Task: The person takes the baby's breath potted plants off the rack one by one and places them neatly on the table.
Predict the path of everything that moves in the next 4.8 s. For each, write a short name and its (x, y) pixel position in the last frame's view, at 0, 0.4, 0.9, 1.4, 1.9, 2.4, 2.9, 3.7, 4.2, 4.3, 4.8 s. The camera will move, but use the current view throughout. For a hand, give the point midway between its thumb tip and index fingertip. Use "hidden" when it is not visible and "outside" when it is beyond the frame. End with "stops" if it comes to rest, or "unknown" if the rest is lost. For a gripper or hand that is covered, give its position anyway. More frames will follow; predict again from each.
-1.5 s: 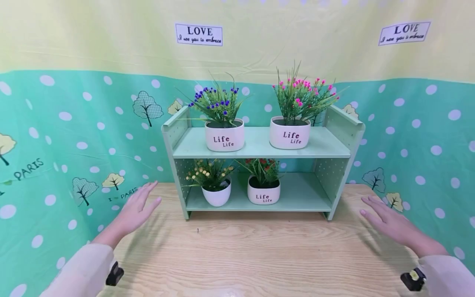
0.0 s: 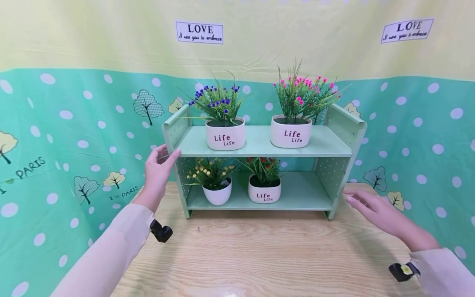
white pot with pink flowers: (292, 127) (292, 127) (292, 127) (292, 127) (292, 127) (291, 127) (291, 128) (299, 127) (304, 126) (305, 127) (311, 134)
right hand: (347, 196) (338, 189) (330, 165) (321, 140) (311, 123) (306, 121) (306, 122) unknown

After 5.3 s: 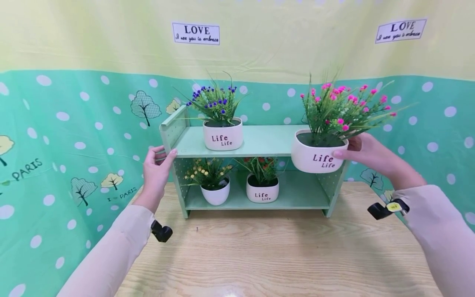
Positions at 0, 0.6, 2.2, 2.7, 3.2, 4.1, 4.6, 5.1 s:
white pot with pink flowers: (320, 145) (343, 162) (374, 215) (380, 227) (385, 234) stops
right hand: (332, 147) (358, 172) (397, 216) (401, 225) (403, 232) (410, 243) (411, 245) unknown

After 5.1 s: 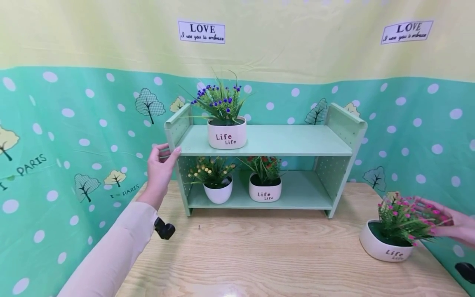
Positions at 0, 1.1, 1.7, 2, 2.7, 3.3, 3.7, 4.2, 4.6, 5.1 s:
white pot with purple flowers: (226, 128) (226, 128) (226, 128) (226, 128) (226, 128) (226, 128) (227, 128) (227, 129) (231, 129) (243, 130)

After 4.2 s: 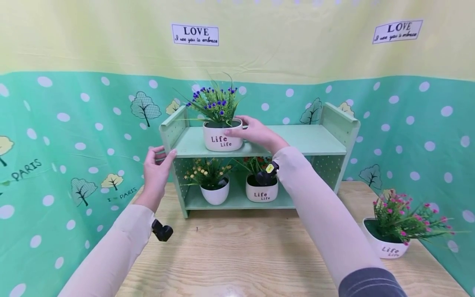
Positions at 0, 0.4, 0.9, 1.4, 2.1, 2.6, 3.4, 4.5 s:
white pot with purple flowers: (223, 130) (227, 131) (238, 131) (250, 131) (276, 140) (292, 153) (311, 181) (318, 218)
right hand: (227, 122) (231, 122) (243, 123) (258, 124) (290, 132) (305, 147) (326, 176) (337, 215)

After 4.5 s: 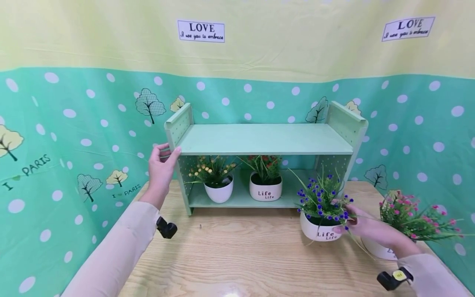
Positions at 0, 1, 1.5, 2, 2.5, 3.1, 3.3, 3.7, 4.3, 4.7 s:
white pot with purple flowers: (323, 219) (327, 233) stops
right hand: (342, 215) (344, 231) (345, 233) (349, 234) (350, 226) (355, 202) (359, 188) (363, 164) (359, 145) (355, 146)

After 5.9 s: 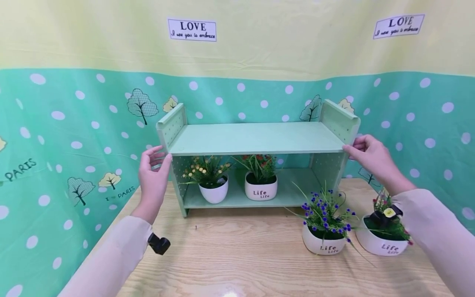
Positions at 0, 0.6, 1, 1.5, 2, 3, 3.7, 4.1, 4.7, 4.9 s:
white pot with red flowers: (260, 183) (260, 183) (260, 183) (260, 183) (260, 183) (261, 184) (262, 185) (262, 187) (266, 196) (266, 197)
left hand: (161, 149) (189, 158) (223, 177) (247, 196) (247, 191) (249, 180) (253, 181) (253, 184) (256, 193) (256, 194)

